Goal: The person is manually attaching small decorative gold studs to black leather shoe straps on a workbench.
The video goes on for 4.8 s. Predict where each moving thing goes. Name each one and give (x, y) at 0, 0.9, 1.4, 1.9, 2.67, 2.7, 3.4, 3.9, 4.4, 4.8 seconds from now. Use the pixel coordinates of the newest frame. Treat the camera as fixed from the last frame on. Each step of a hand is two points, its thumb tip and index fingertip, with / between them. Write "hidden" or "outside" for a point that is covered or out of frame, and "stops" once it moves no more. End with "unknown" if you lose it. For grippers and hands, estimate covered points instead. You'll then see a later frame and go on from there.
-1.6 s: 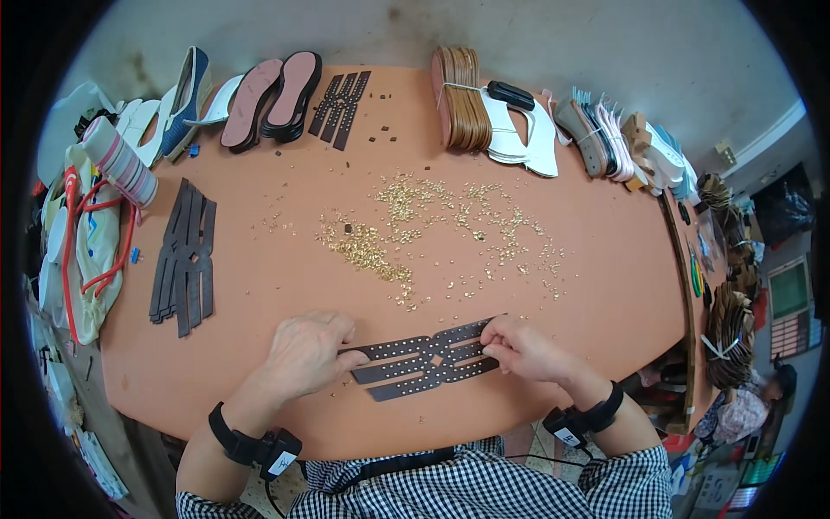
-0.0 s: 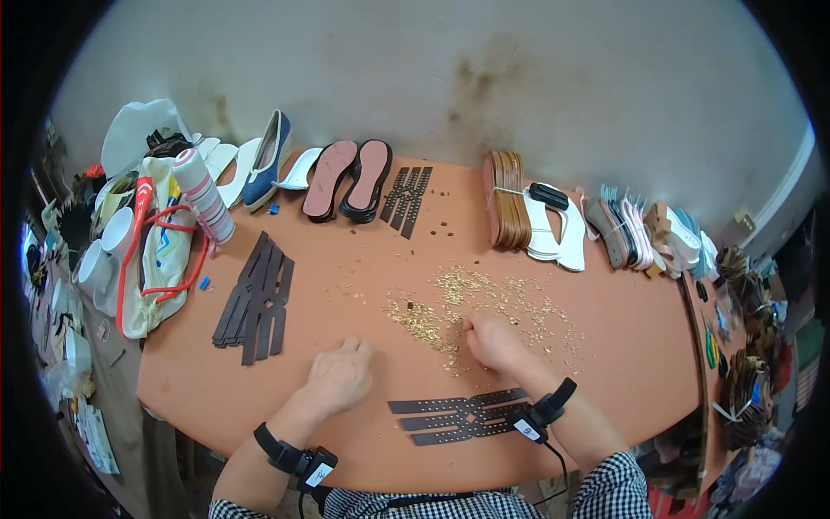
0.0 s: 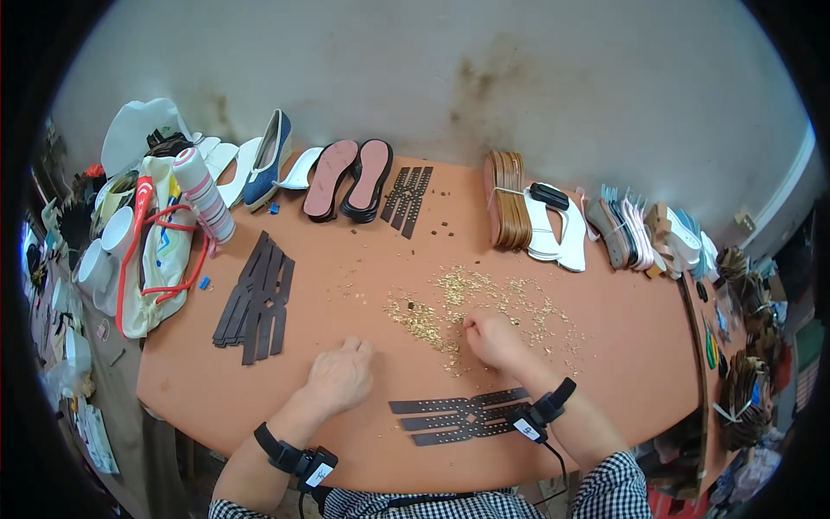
right hand: (471, 329)/(471, 328) (462, 320)/(468, 323) (509, 399)/(512, 395) (505, 421)/(510, 413) stops

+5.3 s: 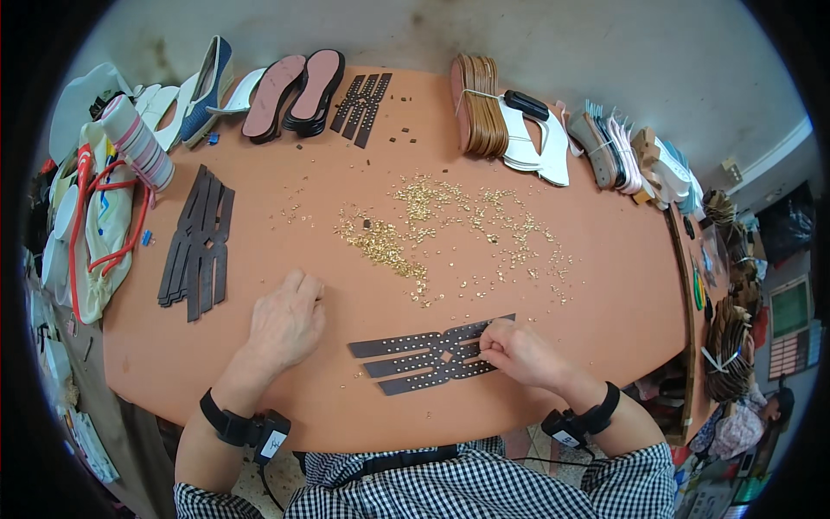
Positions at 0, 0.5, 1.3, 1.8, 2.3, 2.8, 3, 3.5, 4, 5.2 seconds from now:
left hand: (315, 306)/(313, 296) (314, 305)/(313, 297) (315, 305)/(313, 297) (314, 305)/(314, 296) (361, 355)/(339, 336) (361, 352)/(337, 332) (360, 354)/(338, 335) (361, 354)/(337, 334) (358, 352)/(335, 334) (380, 344)/(365, 321)

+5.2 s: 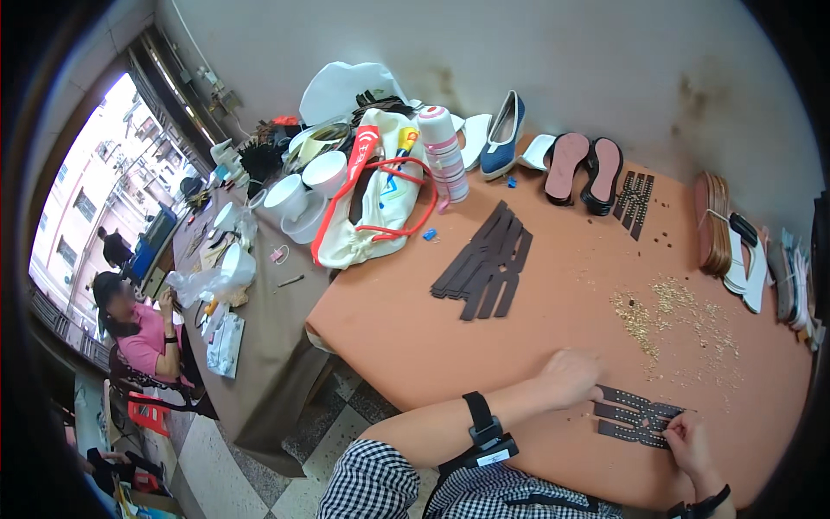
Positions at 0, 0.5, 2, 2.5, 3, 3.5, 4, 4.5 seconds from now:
thin pen-like stud tool: (290, 280) (290, 280) (290, 280) (290, 280) (295, 283) (318, 293) (572, 343) (662, 379)
left hand: (595, 399)/(592, 377) (596, 395)/(595, 376) (586, 393)/(581, 375) (300, 297)/(296, 297) (292, 285)/(293, 283) (326, 299)/(326, 291) (571, 354)/(576, 340) (650, 364)/(652, 380)
right hand: (664, 434)/(670, 431) (668, 431)/(674, 428) (667, 426)/(665, 427) (716, 423)/(707, 427) unknown

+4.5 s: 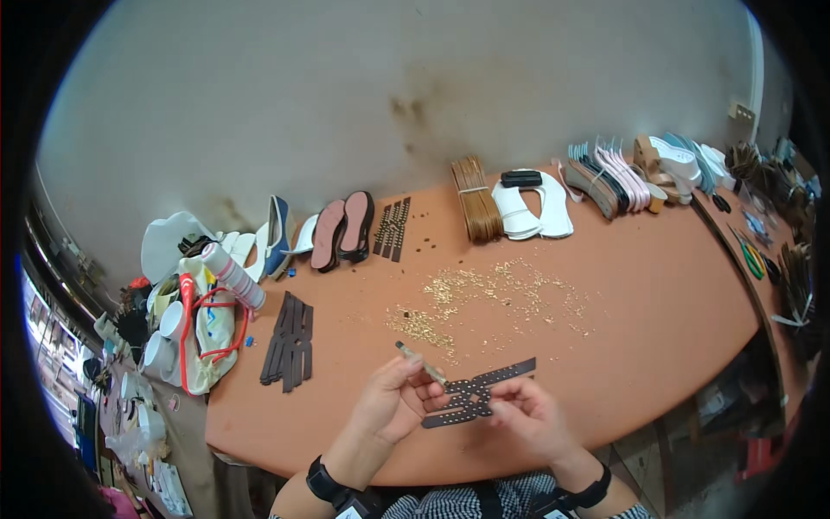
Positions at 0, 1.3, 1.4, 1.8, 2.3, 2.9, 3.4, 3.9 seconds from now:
thin pen-like stud tool: (421, 363) (450, 411) (449, 415) (445, 431) (467, 414) (439, 283) (453, 284) (448, 281)
left hand: (408, 357)/(418, 368) (457, 422)/(451, 401) (458, 426)/(453, 407) (448, 429)/(440, 417) (453, 403)/(464, 392) (446, 297)/(446, 294) (459, 303)/(457, 297) (452, 297)/(452, 294)
right hand: (497, 404)/(494, 391) (480, 419)/(475, 420) (476, 421)/(471, 422) (465, 442)/(459, 444) (477, 436)/(465, 452) (560, 362)/(547, 369) (558, 372)/(546, 376) (557, 373)/(545, 376)

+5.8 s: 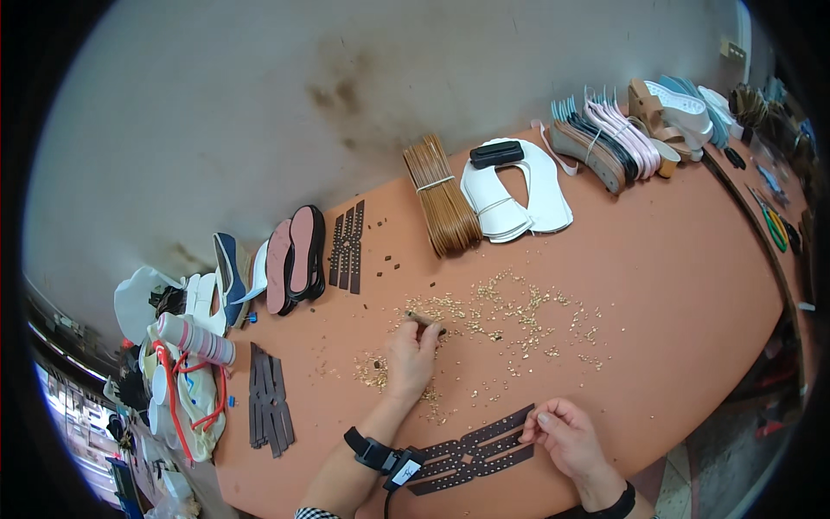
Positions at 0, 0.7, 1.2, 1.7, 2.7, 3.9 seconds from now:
thin pen-like stud tool: (425, 322) (398, 339) (433, 405) (465, 430) (374, 376) (400, 340)
left hand: (434, 326)/(431, 327) (394, 335)/(403, 343) (432, 401)/(437, 406) (482, 436)/(482, 432) (381, 381)/(381, 379) (410, 340)/(412, 339)
right hand: (542, 414)/(533, 415) (540, 411)/(532, 412) (533, 425)/(528, 422) (532, 445)/(529, 437) (539, 436)/(532, 435) (557, 421)/(551, 419)

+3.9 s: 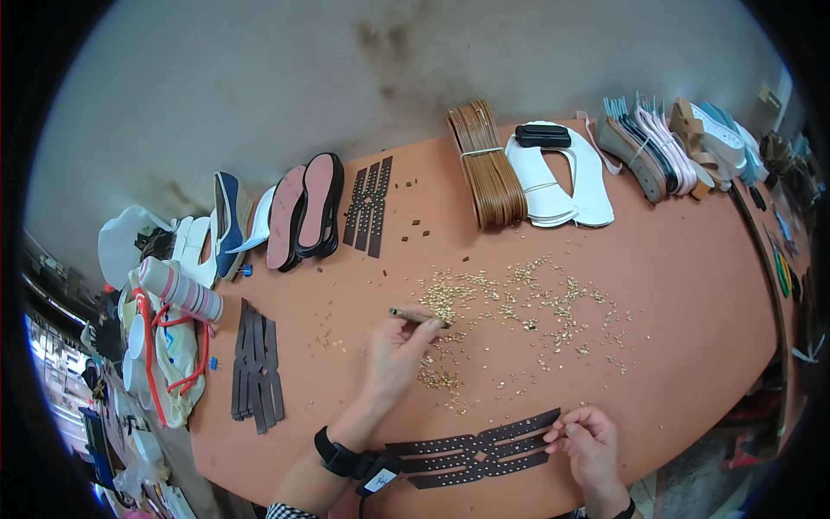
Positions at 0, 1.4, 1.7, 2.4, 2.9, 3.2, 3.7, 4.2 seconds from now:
thin pen-like stud tool: (419, 318) (378, 334) (441, 320) (389, 355) (397, 351) (400, 354) (446, 355) (450, 354)
left hand: (432, 320)/(433, 318) (389, 332)/(392, 334) (445, 318)/(452, 318) (403, 357)/(405, 356) (409, 354)/(409, 348) (415, 358)/(414, 352) (458, 364)/(454, 363) (460, 364)/(453, 358)

